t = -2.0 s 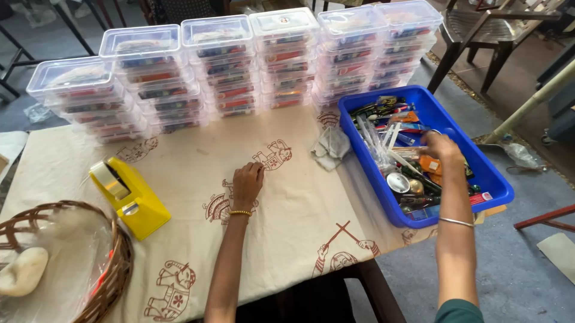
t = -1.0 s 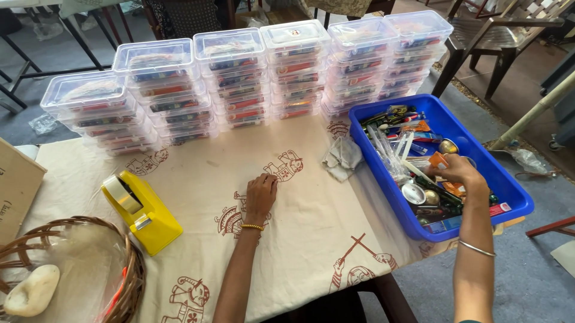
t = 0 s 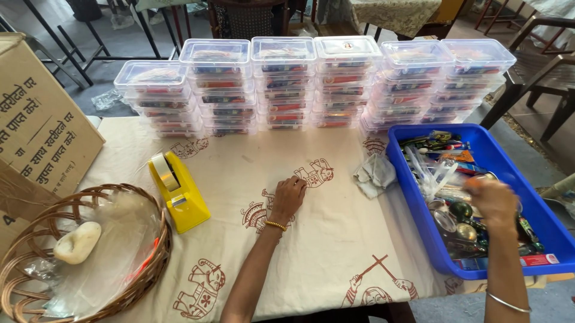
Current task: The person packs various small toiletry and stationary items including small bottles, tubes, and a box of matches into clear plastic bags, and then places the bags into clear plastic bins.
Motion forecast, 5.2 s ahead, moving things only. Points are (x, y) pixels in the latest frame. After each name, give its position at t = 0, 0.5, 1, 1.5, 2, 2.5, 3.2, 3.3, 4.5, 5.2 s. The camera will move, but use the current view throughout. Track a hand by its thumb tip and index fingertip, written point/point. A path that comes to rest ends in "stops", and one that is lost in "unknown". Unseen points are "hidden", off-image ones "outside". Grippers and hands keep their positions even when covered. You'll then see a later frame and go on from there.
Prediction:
orange sachets: (473, 185) (510, 188) (503, 223) (497, 219) (508, 221) (501, 180) (312, 169) (312, 169) (293, 178) (294, 177)
left hand: (306, 186)/(305, 184) (309, 187)/(308, 184) (307, 188)/(307, 184) (307, 188)/(307, 185) (308, 188)/(307, 184) (305, 187)/(304, 185) (302, 171)/(300, 162) (303, 172)/(301, 162) (296, 173)/(296, 171) (297, 172)/(297, 170)
right hand: (461, 192)/(474, 191) (495, 186)/(510, 186) (503, 240)/(509, 222) (506, 236)/(496, 215) (501, 230)/(500, 220) (500, 178)/(501, 171) (319, 165)/(316, 161) (317, 166)/(314, 162) (453, 144)/(456, 134) (433, 135)/(425, 126)

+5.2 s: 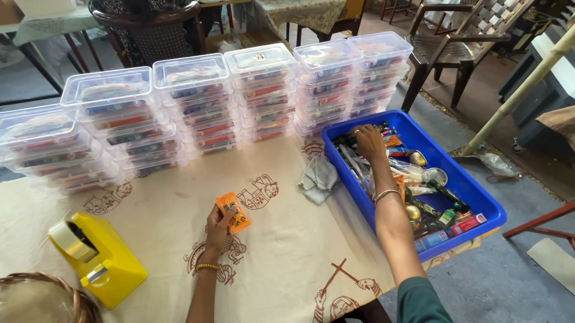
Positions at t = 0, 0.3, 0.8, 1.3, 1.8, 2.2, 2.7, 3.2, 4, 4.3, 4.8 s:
small dark green bottle: hidden (343, 144) (368, 125) (372, 133) (384, 111) (370, 169) (381, 158) (371, 167) (425, 153) (383, 151) (394, 149)
bunch of clear-wrapped white toothbrushes: (358, 168) (358, 168) (358, 168) (358, 168) (358, 168) (362, 152) (386, 142) (395, 148) (395, 148) (395, 140) (397, 138)
right hand: (359, 138)/(350, 130) (352, 145)/(348, 133) (373, 131)/(377, 122) (369, 137)/(379, 140) (378, 109)/(382, 113) (371, 190)/(374, 177) (377, 165)/(379, 155) (372, 176)/(376, 169) (424, 162)/(433, 159) (390, 156)/(387, 145) (391, 162)/(404, 148)

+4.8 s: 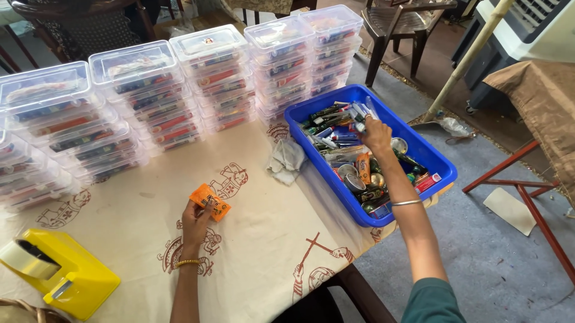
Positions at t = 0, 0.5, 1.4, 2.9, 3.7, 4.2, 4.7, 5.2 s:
orange sachets: (210, 203) (213, 202) (212, 201) (202, 199) (222, 179) (224, 210) (217, 183) (218, 205)
small dark green bottle: (358, 124) (358, 128) (359, 135) (237, 175) stops
small blue toothpaste box: hidden (345, 125) hidden (210, 192) stops
grey-white wiping cloth: (286, 161) (286, 161) (286, 161) (284, 148) (211, 201) (225, 191) (220, 194) (222, 184)
white toothbrush in clear wrapper: (370, 109) (343, 96) (364, 105) stops
bunch of clear-wrapped white toothbrushes: (359, 113) (361, 115) (364, 118) (367, 137) stops
left hand: (212, 202)/(209, 197) (216, 202)/(213, 197) (215, 201)/(212, 197) (203, 194)/(193, 188) (219, 213)/(220, 203) (226, 206)/(229, 199) (217, 200)/(215, 186) (218, 202)/(218, 187)
right hand: (358, 137)/(367, 122) (346, 119)/(347, 104) (362, 144)/(367, 133) (274, 153)/(279, 145) (209, 226)/(199, 201) (226, 210)/(214, 195) (223, 210)/(211, 194) (223, 202)/(214, 188)

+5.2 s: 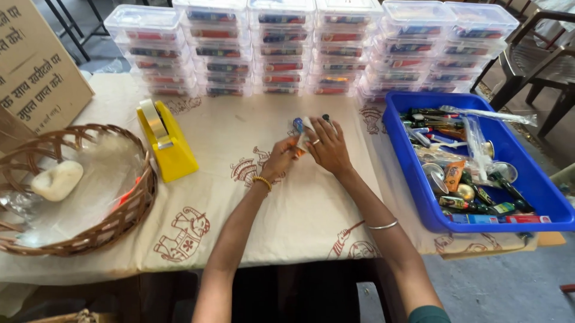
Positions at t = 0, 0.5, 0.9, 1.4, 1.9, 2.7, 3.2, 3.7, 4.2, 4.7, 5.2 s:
orange sachets: (297, 151) (295, 154) (291, 145) (286, 142) (278, 132) (281, 136) (281, 138) (281, 133) (263, 127) (286, 126) (278, 140)
grey-white wiping cloth: (310, 131) (304, 144) (303, 144) (297, 135) (286, 128) (293, 137) (292, 144) (294, 145) (290, 135) (291, 126) (293, 121)
left hand: (298, 148)/(304, 136) (300, 153)/(305, 150) (296, 144)/(298, 135) (288, 138)/(291, 137) (279, 130)/(282, 130) (279, 128)/(283, 129) (277, 130)/(281, 130) (287, 138)/(292, 132) (269, 129)/(262, 119) (289, 140)/(289, 137) (284, 142)/(286, 136)
right hand: (307, 142)/(305, 126) (302, 146)/(305, 132) (303, 142)/(308, 135) (295, 143)/(294, 128) (281, 145)/(284, 120) (289, 143)/(294, 123) (285, 153)/(288, 131) (286, 150)/(294, 140) (290, 150)/(296, 130) (288, 141)/(294, 127) (285, 144)/(286, 123)

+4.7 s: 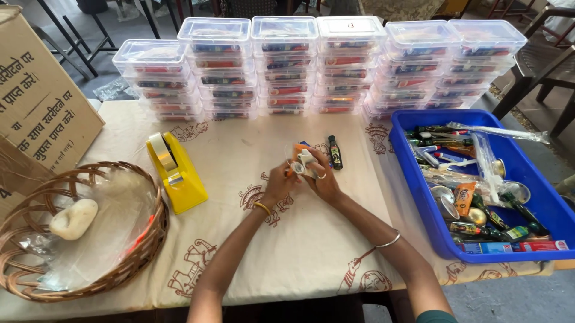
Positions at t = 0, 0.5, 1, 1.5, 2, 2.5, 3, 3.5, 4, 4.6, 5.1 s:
orange sachets: (296, 154) (290, 169) (294, 174) (294, 171) (292, 172) (284, 170) (293, 181) (302, 180) (308, 181) (317, 163) (311, 170)
grey-white wiping cloth: (305, 161) (307, 157) (302, 174) (304, 176) (299, 181) (294, 183) (302, 178) (321, 171) (327, 174) (315, 184) (326, 177)
left hand: (300, 170)/(300, 166) (296, 172)/(297, 165) (297, 176)/(298, 175) (294, 170)/(297, 169) (294, 177)/(297, 167) (285, 169)/(289, 173) (291, 168)/(293, 166) (301, 181)/(297, 176) (308, 184)/(305, 186) (307, 178)/(310, 172) (312, 187)/(312, 185)
right hand: (301, 173)/(307, 160) (297, 176)/(298, 155) (296, 185)/(304, 160) (296, 184)/(304, 166) (294, 190)/(301, 164) (289, 197)/(290, 172) (296, 179)/(299, 169) (317, 164)/(316, 170) (330, 163)/(320, 162) (317, 170)/(309, 163) (320, 165)/(314, 164)

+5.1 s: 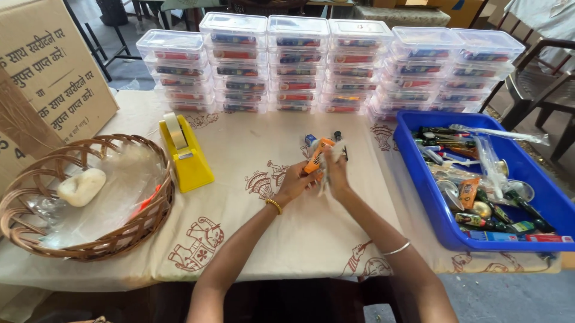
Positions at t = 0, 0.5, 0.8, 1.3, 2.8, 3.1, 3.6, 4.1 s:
orange sachets: (317, 156) (322, 167) (307, 149) (319, 163) (321, 169) (317, 149) (309, 143) (305, 143)
grey-white wiping cloth: (332, 161) (334, 157) (318, 159) (334, 148) (336, 153) (324, 162) (317, 152) (310, 156)
left hand: (318, 172)/(318, 172) (319, 177)/(321, 177) (309, 165)/(311, 163) (321, 175)/(321, 184) (318, 181)/(309, 179) (309, 169)/(309, 167) (306, 157)/(305, 158) (301, 156)/(300, 155)
right hand: (327, 148)/(320, 149) (334, 141)/(326, 143) (313, 163)/(308, 154) (327, 148)/(322, 142) (337, 147)/(326, 147) (320, 158)/(315, 157) (312, 152)/(315, 148) (307, 153)/(306, 149)

